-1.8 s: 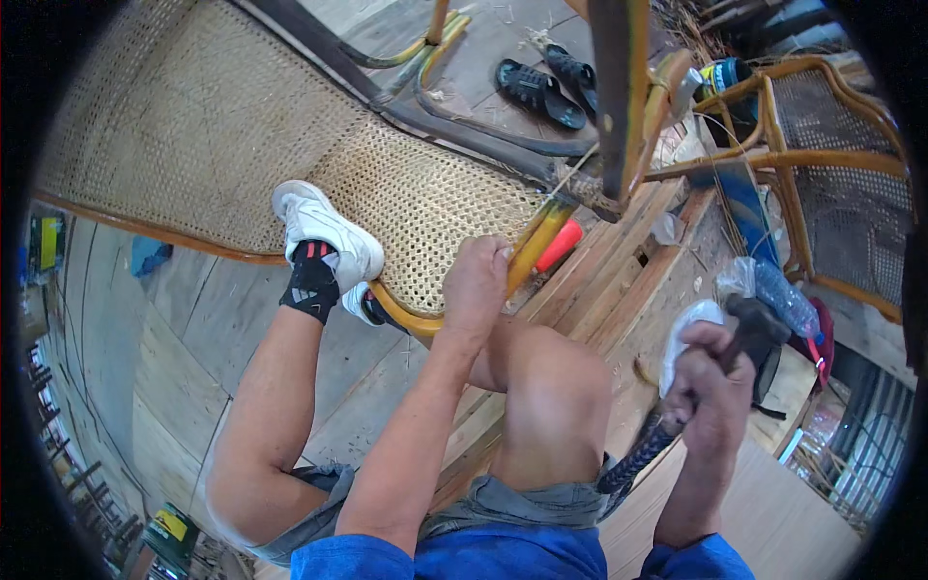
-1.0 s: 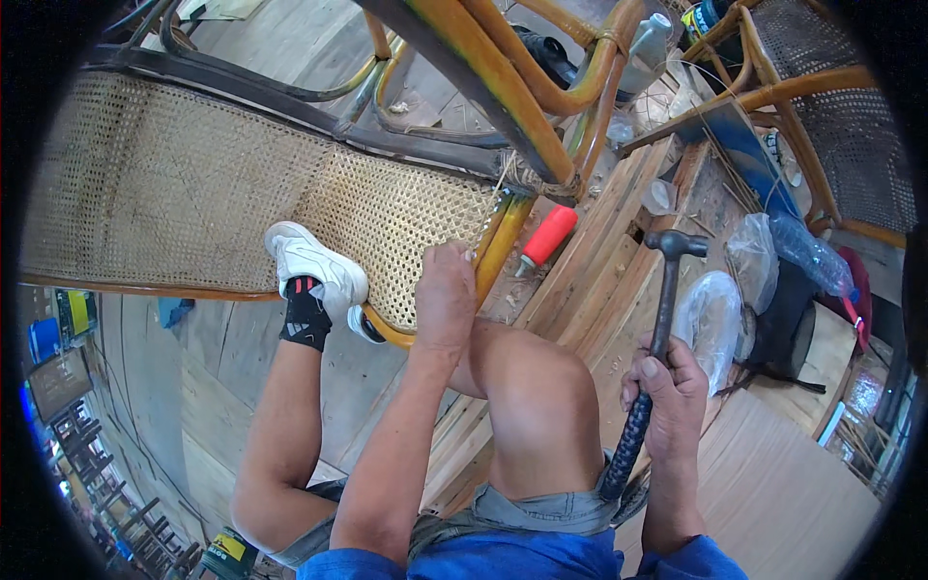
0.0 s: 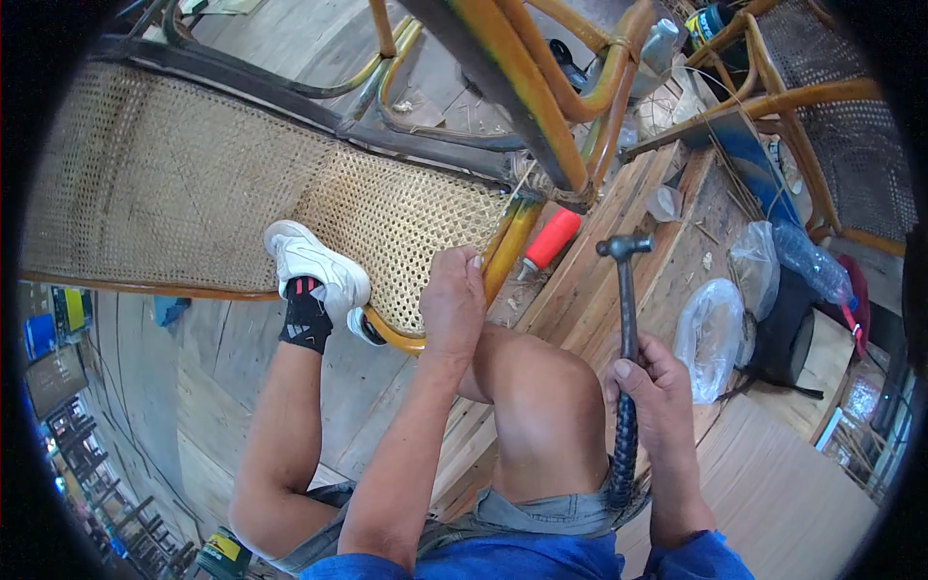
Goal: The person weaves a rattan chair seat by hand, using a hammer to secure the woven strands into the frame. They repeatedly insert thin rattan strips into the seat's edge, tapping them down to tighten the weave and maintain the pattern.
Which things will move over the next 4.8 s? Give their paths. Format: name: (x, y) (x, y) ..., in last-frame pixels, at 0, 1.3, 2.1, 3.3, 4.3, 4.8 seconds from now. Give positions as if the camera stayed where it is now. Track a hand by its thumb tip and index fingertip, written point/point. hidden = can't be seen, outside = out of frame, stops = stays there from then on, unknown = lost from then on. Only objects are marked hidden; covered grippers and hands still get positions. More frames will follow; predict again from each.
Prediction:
hammer with black wrapped handle: (628, 355) (575, 296) (573, 296) (553, 299) (579, 296) (658, 413)
left hand: (473, 262)/(471, 253) (476, 266)/(483, 255) (477, 264)/(475, 255) (447, 256)/(453, 249) (469, 251)/(436, 235) (448, 265)/(439, 259)
right hand: (616, 364)/(612, 339) (567, 317)/(590, 308) (570, 330)/(592, 316) (557, 327)/(574, 308) (581, 316)/(600, 310) (648, 435)/(654, 426)

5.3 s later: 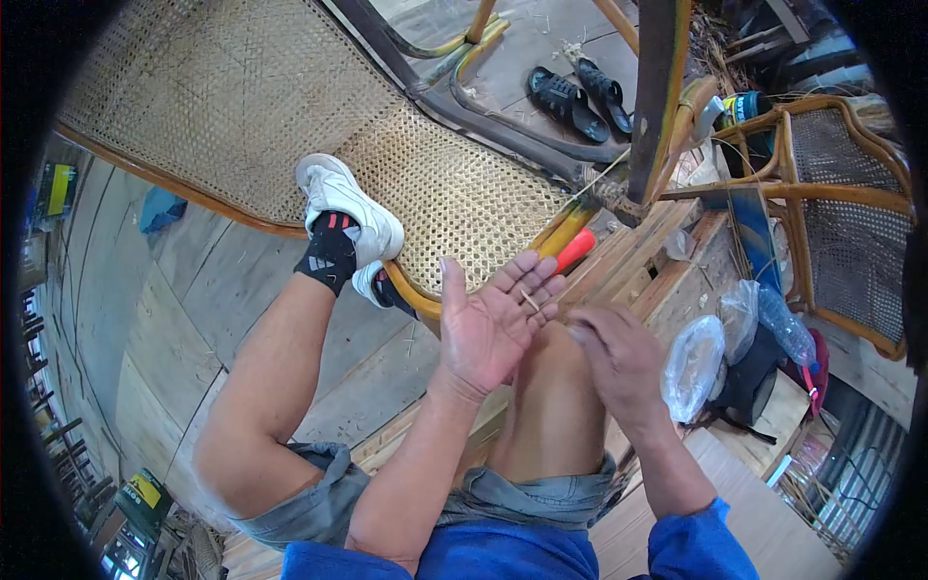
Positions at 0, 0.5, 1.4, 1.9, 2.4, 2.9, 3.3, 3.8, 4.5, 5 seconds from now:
long thin rattan strip: (599, 177) (594, 180) (585, 189) (560, 154) (554, 150) (580, 165) stops
left hand: (443, 259)/(535, 256) (547, 204)/(551, 205) (556, 232)/(556, 228) (550, 218)/(552, 218) (549, 200)/(549, 205) (469, 254)/(458, 238) stops
right hand: (580, 332)/(579, 312) (591, 261)/(588, 248) (581, 246)/(577, 237) (559, 230)/(549, 223) (549, 235)/(539, 230) (546, 232)/(545, 226) (556, 232)/(546, 225) (570, 236)/(557, 229) (570, 237)/(557, 230) (570, 235)/(565, 236)

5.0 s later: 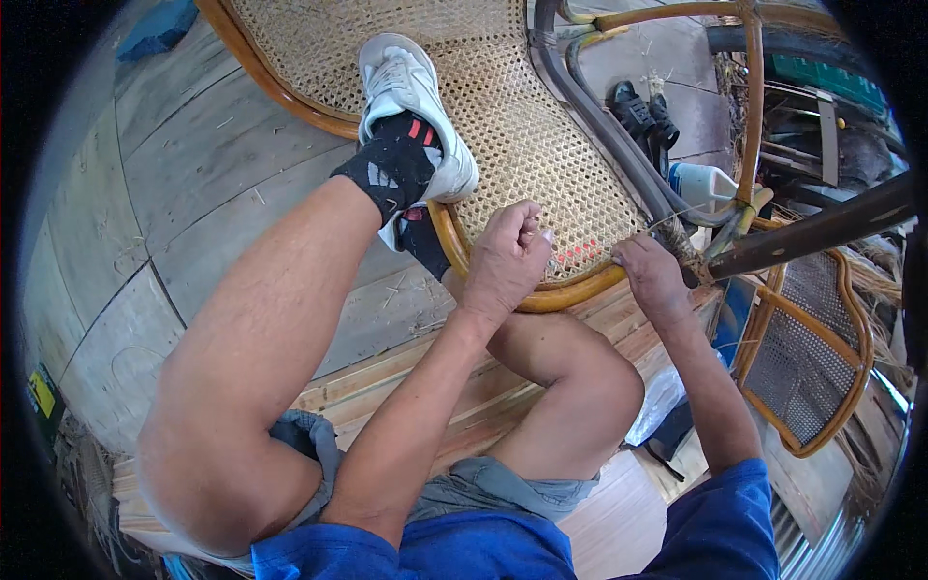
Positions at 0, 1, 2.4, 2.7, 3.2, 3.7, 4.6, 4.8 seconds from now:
hammer with black wrapped handle: hidden hidden (667, 354) (656, 328) (663, 316) (645, 319) (543, 469) (543, 469)
left hand: (544, 233)/(534, 207) (541, 231)/(538, 223) (584, 229)/(585, 216) (572, 220)/(573, 207) (611, 197)/(601, 196) (587, 183)/(579, 182) (503, 297)/(503, 296) (488, 315)/(488, 303)
right hand: (627, 258)/(620, 256) (562, 454)/(554, 449) (656, 351)/(654, 364) (645, 333)/(654, 332) (655, 325)/(661, 325) (637, 324)/(643, 331) (636, 427)/(635, 423) (647, 391)/(650, 385)

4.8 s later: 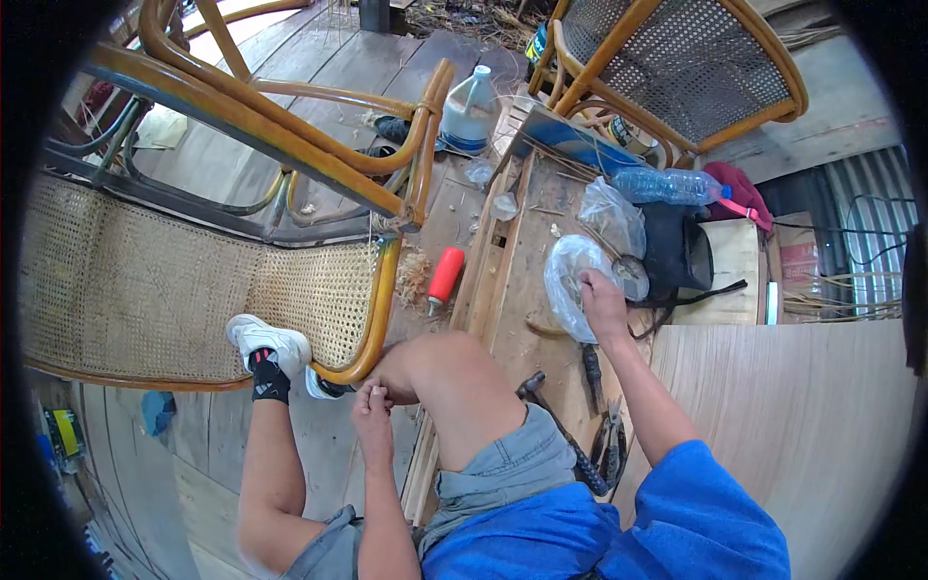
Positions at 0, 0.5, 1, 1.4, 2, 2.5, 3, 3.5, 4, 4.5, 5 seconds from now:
left hand: (378, 389)/(381, 380) (376, 389)/(379, 381) (372, 381)/(379, 377) (373, 377)/(384, 378) (376, 375)/(386, 380) stops
right hand: (583, 284)/(581, 277) (591, 290)/(588, 285) (591, 267)/(591, 260) (420, 266)/(417, 264) (386, 266)/(381, 266) (386, 270)/(383, 273) (388, 267)/(382, 266) (396, 263)/(392, 263) (402, 263)/(395, 264) (395, 260)/(394, 261) (402, 261)/(402, 256)

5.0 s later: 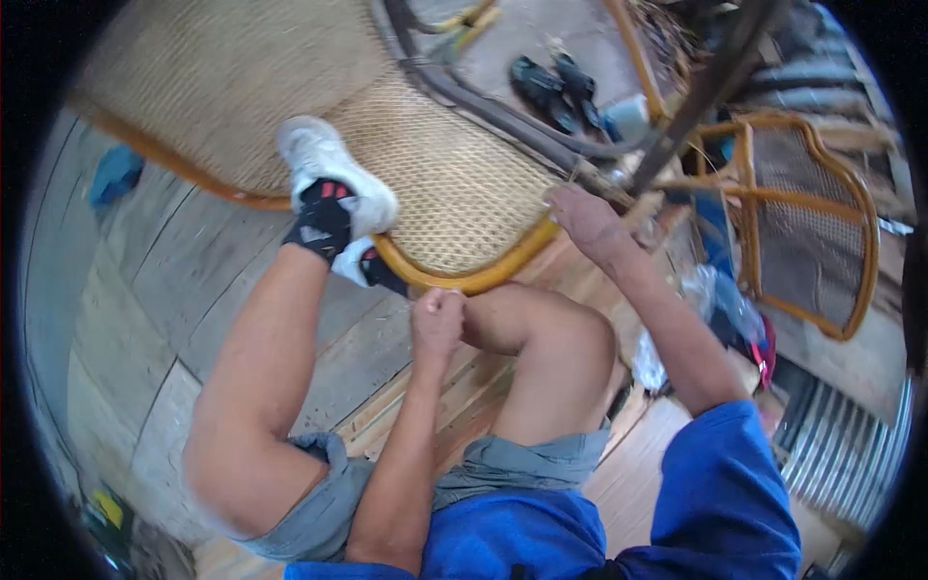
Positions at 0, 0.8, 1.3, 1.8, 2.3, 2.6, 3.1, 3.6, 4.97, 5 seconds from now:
hammer with black wrapped handle: hidden (597, 419) (619, 288) (595, 262) (595, 269) (618, 382) (602, 423) (586, 457) stops
white translucent plastic bag of pegs: (651, 360) (651, 360) (651, 360) (651, 360) (651, 360) (651, 360) (651, 360) (655, 337) (673, 322) (669, 320)
left hand: (455, 292)/(459, 309) (443, 279)/(448, 311) (453, 283)/(458, 315) (449, 284)/(455, 316) (445, 284)/(452, 315) (429, 277)/(444, 314) (405, 286)/(406, 312) (405, 324)/(404, 336) (631, 365)/(635, 353) (634, 365)/(634, 354)
right hand: (560, 213)/(559, 207) (587, 431)/(583, 426) (616, 293)/(620, 298) (593, 266)/(603, 269) (594, 274)/(606, 282) (614, 386)/(610, 400) (603, 427)/(602, 425) (609, 366)/(609, 351) (664, 326)/(662, 324) (667, 326)/(665, 323)

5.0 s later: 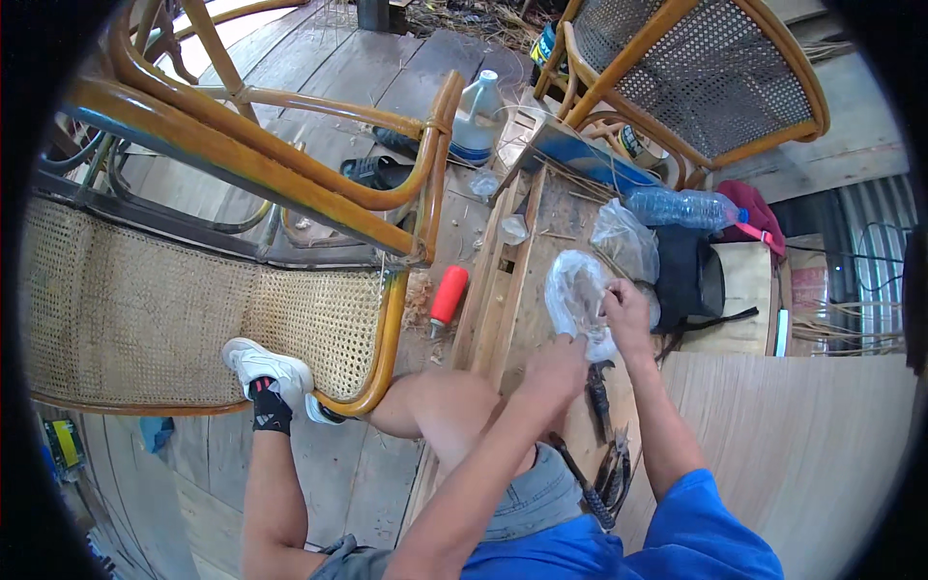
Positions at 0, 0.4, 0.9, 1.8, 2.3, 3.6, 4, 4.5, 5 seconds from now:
white translucent plastic bag of pegs: (579, 300) (598, 300) stops
left hand: (580, 362)/(580, 349) (546, 336)/(548, 331) (563, 419)/(563, 410) (556, 360)/(553, 347) (556, 360)/(562, 362) (586, 411)/(597, 392) (592, 412)/(602, 393) (595, 408)/(603, 396) (603, 401)/(611, 380)
right hand: (604, 294)/(603, 291) (595, 351)/(592, 349) (554, 327)/(554, 321) (567, 340)/(564, 347) (567, 344)/(565, 348) (392, 294)/(388, 294) (387, 288)/(384, 289) (389, 294)/(385, 289) (397, 288)/(391, 287)

